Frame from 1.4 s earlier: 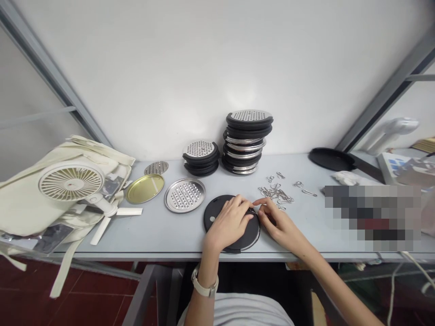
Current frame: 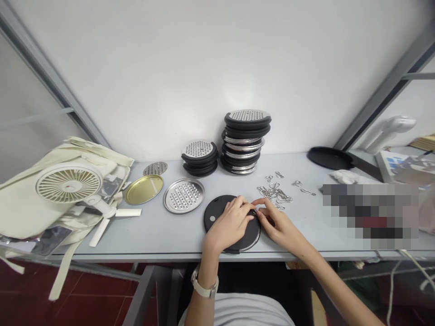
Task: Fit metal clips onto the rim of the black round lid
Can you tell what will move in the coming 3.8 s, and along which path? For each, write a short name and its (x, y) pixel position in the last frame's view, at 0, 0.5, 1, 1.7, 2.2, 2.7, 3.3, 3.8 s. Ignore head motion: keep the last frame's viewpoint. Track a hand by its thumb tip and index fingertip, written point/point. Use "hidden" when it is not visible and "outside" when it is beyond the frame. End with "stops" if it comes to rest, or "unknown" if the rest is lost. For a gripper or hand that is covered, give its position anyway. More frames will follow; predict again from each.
right hand: (257, 211)/(252, 206) (258, 212)/(252, 205) (259, 210)/(255, 203) (256, 210)/(262, 221) (256, 211)/(261, 220) stops

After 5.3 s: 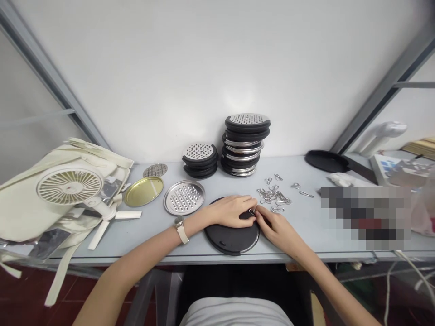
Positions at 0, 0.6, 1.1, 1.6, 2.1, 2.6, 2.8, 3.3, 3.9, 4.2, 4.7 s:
right hand: (256, 213)/(255, 221) (256, 214)/(260, 224) (255, 215)/(261, 227) (256, 215)/(262, 226) (256, 217)/(259, 227) (257, 217)/(258, 225) (257, 218)/(259, 226) stops

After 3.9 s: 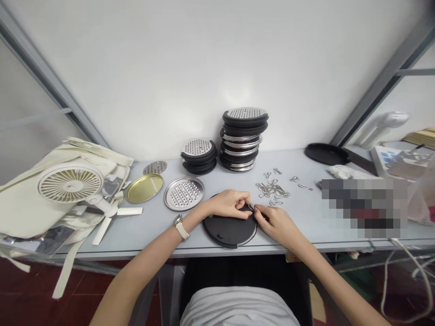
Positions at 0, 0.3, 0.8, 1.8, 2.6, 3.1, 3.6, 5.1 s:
left hand: (248, 216)/(247, 209) (248, 216)/(247, 209) (249, 216)/(246, 209) (250, 217)/(246, 209) (249, 216)/(251, 207) (249, 216)/(247, 209) (248, 216)/(247, 209) (261, 270)/(314, 296)

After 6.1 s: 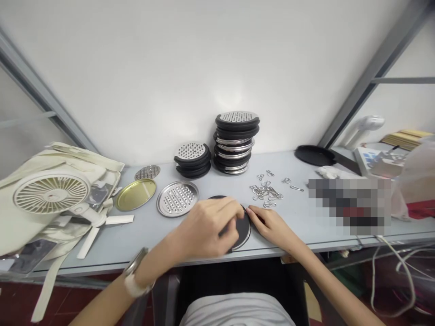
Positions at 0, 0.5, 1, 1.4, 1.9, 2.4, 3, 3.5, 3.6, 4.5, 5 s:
left hand: (239, 223)/(237, 215) (244, 218)/(240, 208) (243, 218)/(241, 214) (244, 219)/(243, 211) (243, 219)/(243, 210) (243, 218)/(241, 212) (244, 218)/(241, 212) (242, 217)/(245, 203) (243, 216)/(244, 204) (242, 216)/(242, 208) (241, 216)/(240, 210)

